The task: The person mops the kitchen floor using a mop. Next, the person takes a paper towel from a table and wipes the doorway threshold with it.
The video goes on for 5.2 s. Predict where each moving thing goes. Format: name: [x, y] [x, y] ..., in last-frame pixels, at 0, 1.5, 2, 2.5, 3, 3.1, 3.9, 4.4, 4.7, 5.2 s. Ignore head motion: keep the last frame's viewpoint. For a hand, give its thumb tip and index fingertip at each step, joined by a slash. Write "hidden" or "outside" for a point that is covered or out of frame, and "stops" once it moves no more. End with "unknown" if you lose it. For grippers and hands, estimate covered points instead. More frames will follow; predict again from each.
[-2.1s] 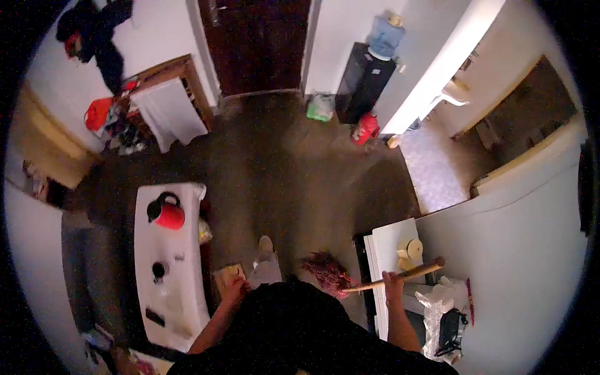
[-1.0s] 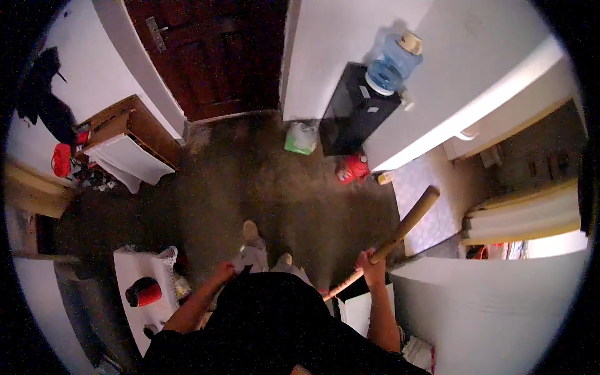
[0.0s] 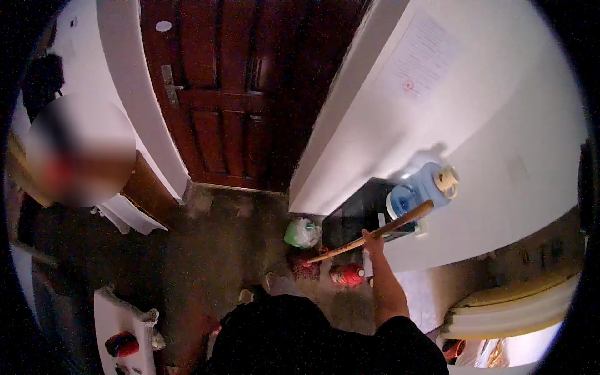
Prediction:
left hand: [215, 310]/[217, 312] outside outside outside outside outside outside outside outside outside
right hand: [362, 235]/[365, 235] [186, 303]/[191, 300] [122, 343]/[124, 341] outside outside outside outside outside unknown

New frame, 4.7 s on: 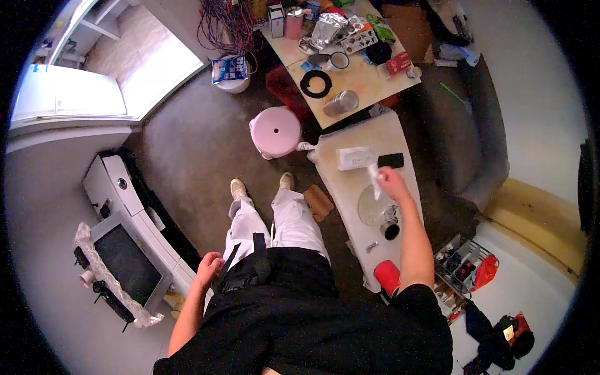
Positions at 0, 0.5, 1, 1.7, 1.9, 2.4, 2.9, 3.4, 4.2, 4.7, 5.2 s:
white paper towel: [375, 180] [354, 158] [333, 160] hidden hidden hidden [92, 55] [121, 59] [187, 61] [181, 73] [154, 89]
left hand: [220, 260]/[221, 257] [221, 271]/[221, 267] [224, 258]/[224, 253] [190, 247]/[191, 242] [161, 239]/[163, 235] [130, 197]/[134, 195] [93, 139]/[97, 135] [103, 134]/[106, 131] [112, 114]/[115, 113] [124, 138]/[126, 133] [124, 134]/[125, 128]
right hand: [376, 182]/[378, 175] [363, 158]/[361, 156] [356, 167]/[348, 151] unknown

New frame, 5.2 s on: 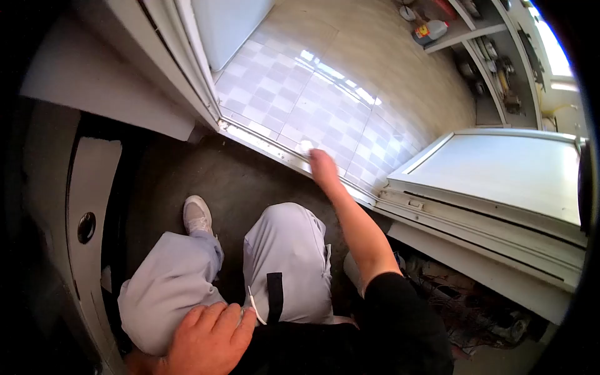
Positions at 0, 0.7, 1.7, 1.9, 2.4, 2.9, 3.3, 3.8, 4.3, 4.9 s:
white paper towel: [307, 148] [283, 147] [227, 121] [227, 127] [229, 127] [241, 134] [233, 131] [247, 134] [280, 138] [274, 148]
left hand: [236, 336]/[245, 312] [228, 328]/[231, 308] stops
right hand: [313, 160]/[311, 156] [288, 158]/[287, 154] [231, 129]/[225, 126] [237, 135]/[229, 131] [240, 130]/[231, 131] [247, 137]/[241, 136] [246, 138]/[238, 137] [252, 138]/[248, 137] [286, 131]/[280, 126] [281, 157]/[275, 146]

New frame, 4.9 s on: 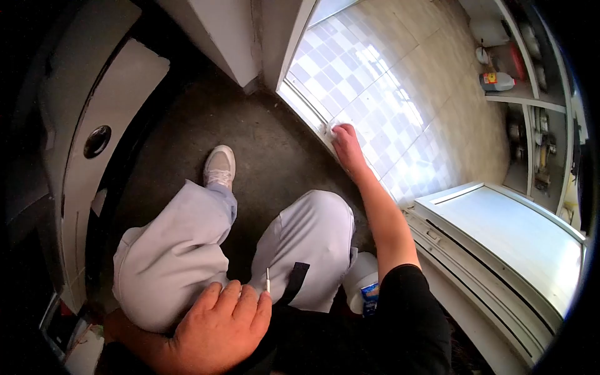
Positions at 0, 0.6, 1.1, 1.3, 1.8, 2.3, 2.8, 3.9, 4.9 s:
white paper towel: [334, 130] [321, 117] [317, 117] [319, 124] [326, 128] [327, 135] [314, 118] [309, 110] [307, 111]
left hand: [253, 318]/[260, 298] [252, 316]/[258, 295] [259, 316]/[263, 294] [260, 316]/[265, 296] [254, 318]/[258, 298] [254, 317]/[258, 297] [257, 316]/[262, 296] [258, 315]/[264, 293] [260, 306]/[265, 287]
right hand: [336, 142]/[336, 130] [321, 130]/[320, 122] [324, 132]/[318, 126] [327, 134]/[322, 130] [332, 137]/[328, 133] [330, 138]/[331, 137] [320, 121]/[318, 117] [314, 116]/[314, 111] [310, 113]/[308, 108]

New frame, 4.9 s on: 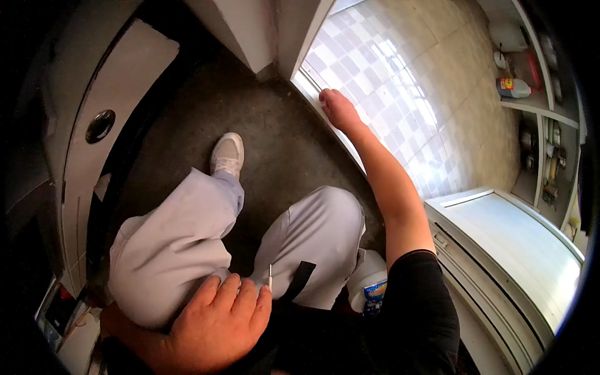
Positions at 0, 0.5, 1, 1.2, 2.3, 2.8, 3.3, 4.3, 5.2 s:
white paper towel: [322, 101] [316, 90] [310, 85] [309, 81] [332, 109] [354, 124] [410, 184] hidden hidden
left hand: [261, 310]/[267, 291] [255, 315]/[263, 294] [254, 316]/[261, 296] [256, 314]/[264, 293] [253, 323]/[262, 303] [251, 325]/[261, 307] [255, 323]/[265, 304] [259, 328]/[277, 305] [259, 325]/[275, 304]
right hand: [325, 104]/[323, 99] [318, 94]/[320, 89] [314, 90]/[313, 85] [314, 85]/[312, 80] [342, 109]/[344, 109] [354, 126]/[353, 121] [408, 186]/[410, 183] [365, 153]/[367, 149] [343, 123]/[343, 116]

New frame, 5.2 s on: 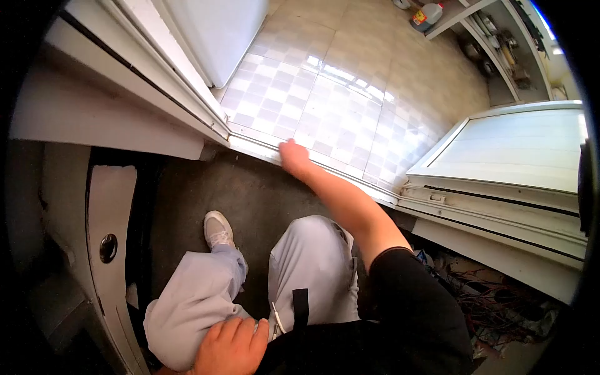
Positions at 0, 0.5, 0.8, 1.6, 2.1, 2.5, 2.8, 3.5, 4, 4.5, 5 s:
white paper towel: hidden [283, 109] [233, 134] hidden hidden hidden [363, 106] [295, 126] [262, 132] [233, 139] [272, 109]
right hand: [286, 157]/[284, 151] [283, 104]/[284, 103] [237, 137]/[235, 132] [291, 163]/[291, 161] [394, 195]/[394, 192] [361, 183]/[361, 181] [368, 110]/[365, 108] [305, 130]/[304, 129] [324, 169]/[323, 167] [240, 138]/[240, 135] [275, 110]/[275, 109]

